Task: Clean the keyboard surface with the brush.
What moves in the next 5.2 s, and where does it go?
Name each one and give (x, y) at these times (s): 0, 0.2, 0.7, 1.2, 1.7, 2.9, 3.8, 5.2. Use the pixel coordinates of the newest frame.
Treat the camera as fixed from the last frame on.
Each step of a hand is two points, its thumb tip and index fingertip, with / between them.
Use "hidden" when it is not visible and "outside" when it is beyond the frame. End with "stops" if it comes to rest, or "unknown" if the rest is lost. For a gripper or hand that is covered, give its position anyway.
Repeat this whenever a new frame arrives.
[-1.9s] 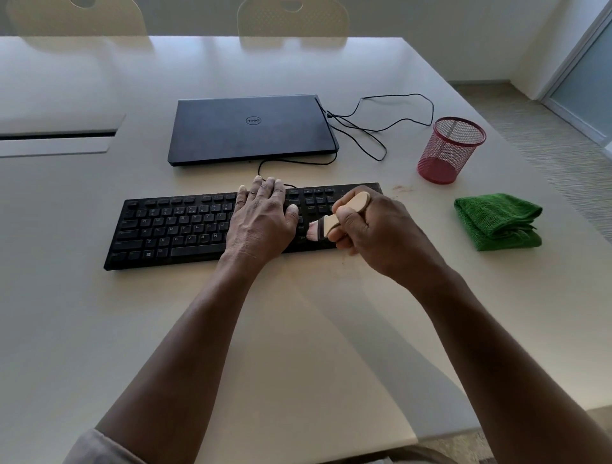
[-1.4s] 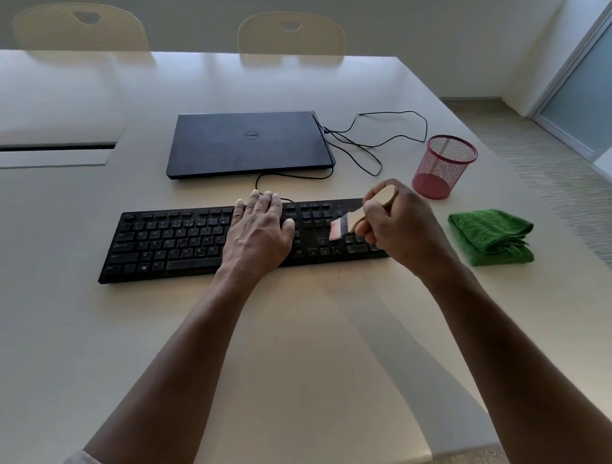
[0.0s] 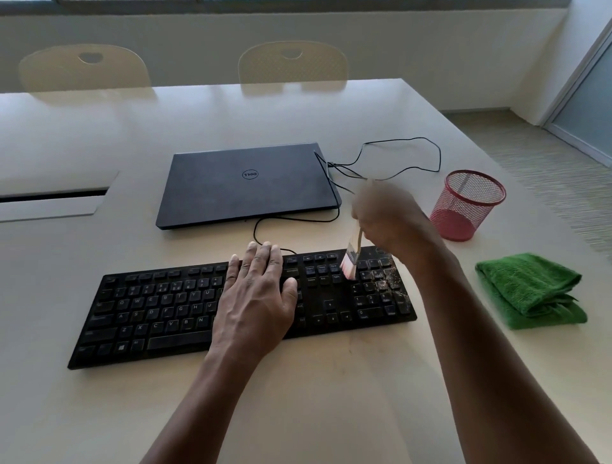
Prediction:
small wooden-handled brush: (357, 244) (371, 214) (365, 226) (364, 234) (360, 238) (389, 248) (398, 236) (373, 277)
right hand: (355, 191)/(353, 209) (371, 176)/(369, 192) (368, 194)/(362, 208) (364, 205)/(361, 216) (360, 213)/(357, 225) (390, 215)/(387, 223) (399, 209)/(393, 221) (381, 246)/(373, 259)

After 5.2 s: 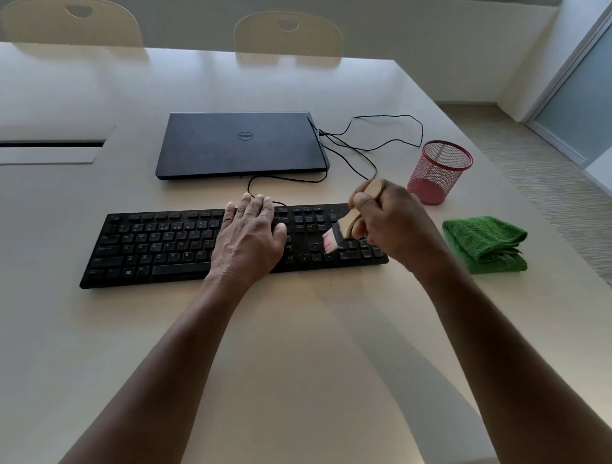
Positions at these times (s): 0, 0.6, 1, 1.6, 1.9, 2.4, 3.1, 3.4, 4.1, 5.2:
small wooden-handled brush: (353, 218) (358, 212) (360, 216) (367, 231) (387, 218) (383, 186) (383, 215) (369, 203) (377, 205) (393, 220)
right hand: (361, 191)/(354, 203) (361, 181)/(357, 194) (365, 190)/(358, 203) (374, 202)/(365, 218) (393, 189)/(384, 202) (390, 161)/(382, 176) (388, 188)/(384, 205) (378, 178)/(371, 191) (384, 182)/(378, 197) (404, 192)/(395, 210)

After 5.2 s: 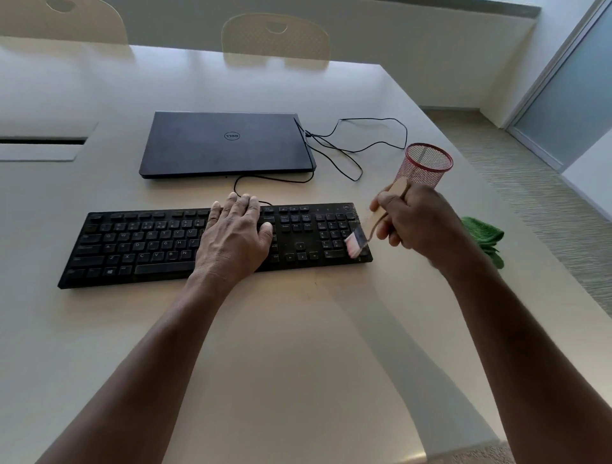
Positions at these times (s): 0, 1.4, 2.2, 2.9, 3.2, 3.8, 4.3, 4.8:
small wooden-handled brush: (376, 219) (373, 193) (374, 188) (388, 195) (405, 227) (377, 250) (362, 240) (363, 224)
right hand: (386, 192)/(378, 209) (383, 169)/(376, 176) (382, 167)/(375, 177) (393, 176)/(386, 187) (408, 198)/(400, 212) (381, 242)/(375, 244) (369, 223)/(360, 230) (369, 208)/(359, 213)

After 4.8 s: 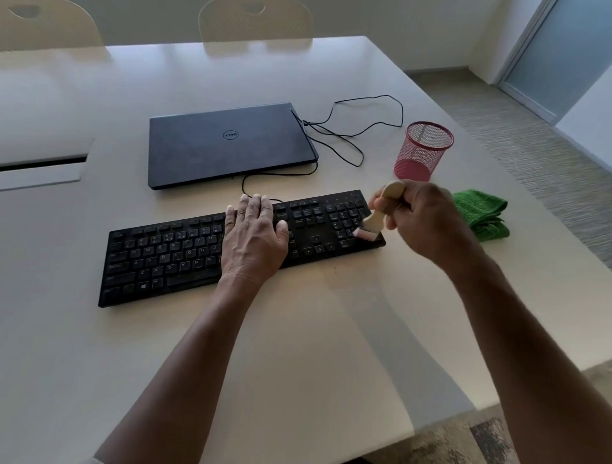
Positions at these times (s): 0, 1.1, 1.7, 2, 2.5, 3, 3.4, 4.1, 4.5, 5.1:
small wooden-handled brush: (377, 214) (363, 209) (367, 206) (371, 214) (370, 205) (378, 204) (379, 209) (330, 194) (323, 206) (320, 235)
right hand: (380, 198)/(371, 204) (352, 190)/(364, 202) (365, 185)/(359, 197) (370, 202)/(367, 211) (370, 193)/(368, 200) (376, 185)/(376, 194) (377, 191)/(375, 200) (328, 183)/(327, 191) (321, 196)/(319, 205) (314, 211)/(315, 223)

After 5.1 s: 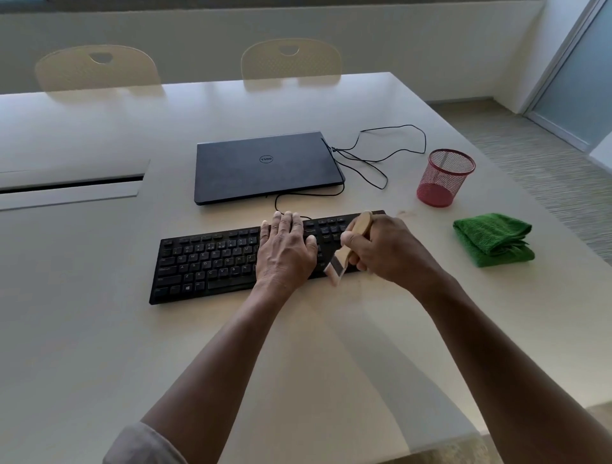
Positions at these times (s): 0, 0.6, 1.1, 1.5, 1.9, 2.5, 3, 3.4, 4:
small wooden-handled brush: (347, 248) (369, 240) (359, 244) (342, 237) (345, 223) (328, 218) (305, 200) (299, 190) (289, 216)
left hand: (309, 234)/(292, 210) (311, 234)/(293, 210) (310, 234)/(291, 211) (310, 235)/(291, 211) (309, 236)/(289, 212) (281, 240)/(266, 216) (246, 246)/(232, 220) stops
right hand: (342, 226)/(343, 237) (368, 229)/(363, 237) (358, 225)/(353, 233) (340, 222)/(339, 229) (345, 211)/(345, 217) (326, 208)/(324, 212) (302, 183)/(303, 198) (295, 175)/(299, 190) (283, 185)/(287, 208)

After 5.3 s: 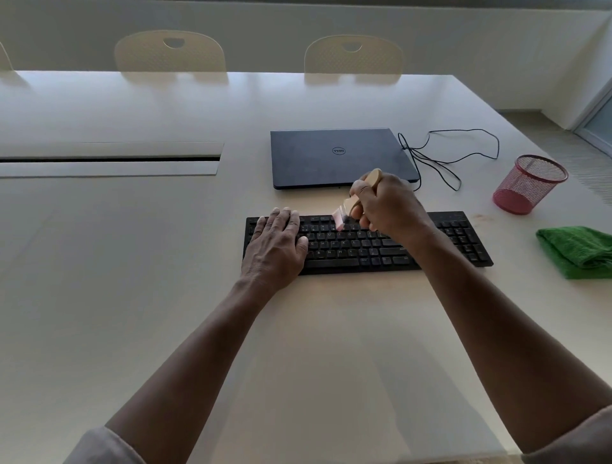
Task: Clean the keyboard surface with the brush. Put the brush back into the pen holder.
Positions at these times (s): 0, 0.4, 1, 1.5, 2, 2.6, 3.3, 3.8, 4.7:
small wooden-handled brush: (356, 199) (337, 208) (323, 205) (304, 204) (280, 217) (296, 235) (380, 218) (443, 226) (534, 238)
left hand: (303, 233)/(292, 206) (293, 235)/(282, 207) (283, 235)/(271, 208) (284, 255)/(254, 211) (284, 283)/(245, 214) (287, 283)/(244, 214) (361, 239)/(351, 225) (445, 224)/(446, 233) (532, 240)/(530, 243)
right hand: (358, 179)/(353, 194) (339, 187)/(334, 200) (324, 185)/(322, 200) (303, 185)/(300, 197) (279, 197)/(279, 216) (294, 215)/(292, 231) (397, 215)/(381, 213) (454, 249)/(453, 237) (528, 247)/(532, 256)

